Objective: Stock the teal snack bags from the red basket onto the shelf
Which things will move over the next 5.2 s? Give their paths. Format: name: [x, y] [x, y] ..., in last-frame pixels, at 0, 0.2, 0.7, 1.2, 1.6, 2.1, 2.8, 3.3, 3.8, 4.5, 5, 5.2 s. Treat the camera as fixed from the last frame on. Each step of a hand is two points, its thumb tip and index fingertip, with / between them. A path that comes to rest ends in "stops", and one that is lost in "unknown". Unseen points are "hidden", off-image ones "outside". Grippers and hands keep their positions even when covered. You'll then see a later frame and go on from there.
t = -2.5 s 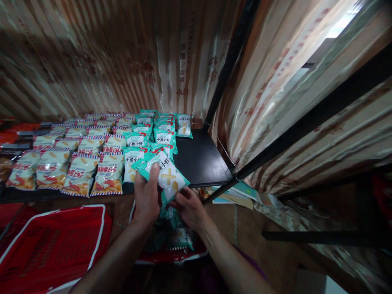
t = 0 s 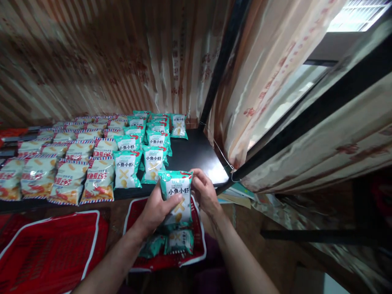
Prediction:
teal snack bag: [177, 198] [180, 200] [181, 198] [176, 184] [163, 171] [165, 169] [168, 165] [159, 172] [163, 172] [163, 173] stops
left hand: [183, 193]/[177, 181] [185, 196]/[180, 184] [183, 193]/[178, 182] [173, 180]/[171, 174] [159, 167]/[156, 164] [161, 169]/[156, 164] [156, 170]/[152, 162] [164, 178]/[162, 169] [160, 180]/[157, 168] [157, 170]/[158, 166] [159, 168]/[157, 168] [159, 167]/[156, 167]
right hand: [193, 177]/[190, 176] [192, 178]/[191, 179] [193, 173]/[196, 181] [197, 170]/[188, 171] [183, 188]/[177, 175] [180, 182]/[179, 172] [181, 189]/[184, 172] [190, 181]/[183, 177] [179, 185]/[176, 193] [178, 186]/[181, 186] [175, 190]/[174, 182] [174, 190]/[173, 182]

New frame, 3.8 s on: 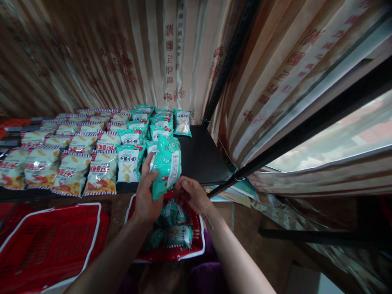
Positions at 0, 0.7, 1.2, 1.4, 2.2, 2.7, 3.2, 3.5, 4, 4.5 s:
teal snack bag: [167, 167] [166, 169] [165, 169] [163, 169] [166, 171] [174, 163] [178, 167] [182, 169] [185, 169] [188, 168]
left hand: [164, 176]/[161, 163] [161, 165]/[162, 161] [163, 163]/[161, 163] [163, 162]/[160, 162] [164, 172]/[160, 166] [177, 174]/[172, 165] [180, 175]/[177, 168] [184, 180]/[178, 168] [189, 185]/[181, 167] [185, 182]/[184, 169]
right hand: [182, 181]/[178, 189] [181, 182]/[184, 182] [178, 186]/[176, 178] [177, 186]/[175, 178] [174, 195]/[177, 186] [178, 186]/[179, 175] [195, 174]/[187, 167] [193, 176]/[188, 166] [194, 173]/[189, 169] [196, 170]/[191, 168]

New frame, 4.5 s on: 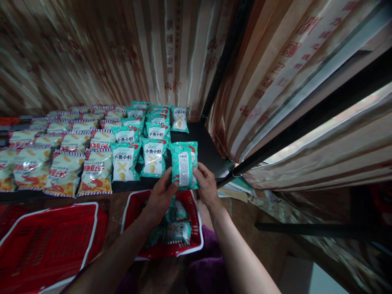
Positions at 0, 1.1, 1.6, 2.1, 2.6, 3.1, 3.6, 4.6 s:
teal snack bag: [184, 166] [185, 157] [189, 154] [190, 157] [187, 160] [194, 143] [187, 125] [183, 125]
left hand: [181, 180]/[180, 167] [181, 182]/[180, 162] [185, 185]/[186, 165] [181, 177]/[176, 165] [180, 175]/[179, 168] [185, 165]/[182, 152] [185, 137]/[182, 130] [187, 136]/[181, 130]
right hand: [193, 168]/[188, 165] [189, 188]/[196, 161] [199, 175]/[202, 160] [201, 172]/[197, 162] [194, 168]/[193, 162] [196, 153]/[197, 148] [190, 130]/[190, 129] [187, 132]/[187, 133]

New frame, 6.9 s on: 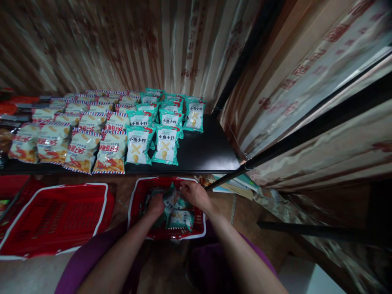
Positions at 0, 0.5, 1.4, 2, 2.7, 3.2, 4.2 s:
teal snack bag: [172, 198] [179, 203] [175, 210] [183, 204] [187, 199] [192, 188] [173, 164]
right hand: [182, 188]/[180, 190] [180, 190]/[177, 186] [181, 195]/[172, 191] [185, 184]/[182, 186] [192, 176]/[190, 179] [201, 170]/[197, 172] [189, 185]/[183, 176]

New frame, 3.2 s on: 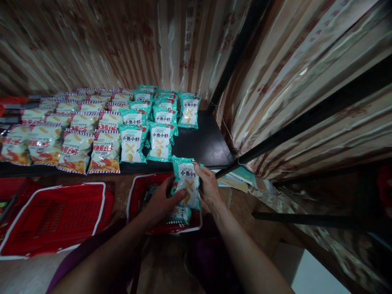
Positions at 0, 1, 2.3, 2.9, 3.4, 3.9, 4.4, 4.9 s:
teal snack bag: [186, 184] [167, 161] [161, 184] [160, 182] [159, 185] [152, 196] [154, 202] [154, 202]
left hand: [185, 189]/[180, 176] [165, 173]/[156, 162] [149, 177]/[153, 171] [149, 178]/[153, 174] [151, 180]/[152, 181] [146, 178]/[149, 180] [147, 182]/[153, 183] [149, 182]/[153, 184]
right hand: [194, 166]/[191, 168] [182, 182]/[177, 173] [178, 190]/[175, 180] [177, 185]/[178, 181] [170, 198]/[171, 196] [160, 210]/[161, 203] [164, 205]/[162, 199] [162, 214]/[161, 198]

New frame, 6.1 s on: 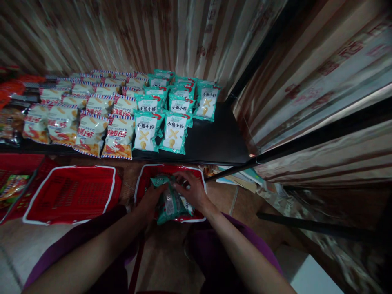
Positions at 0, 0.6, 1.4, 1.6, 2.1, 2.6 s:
teal snack bag: [171, 200] [172, 191] [174, 192] [169, 192] [172, 196] [177, 199]
left hand: [170, 183]/[168, 182] [164, 182]/[166, 182] [164, 179]/[164, 180] [162, 178]/[161, 181] [162, 181]/[164, 183] [167, 187]/[168, 184]
right hand: [174, 185]/[173, 178] [173, 195]/[172, 181] [176, 186]/[171, 182] [175, 193]/[169, 182] [172, 192]/[170, 191] [186, 209]/[173, 189]

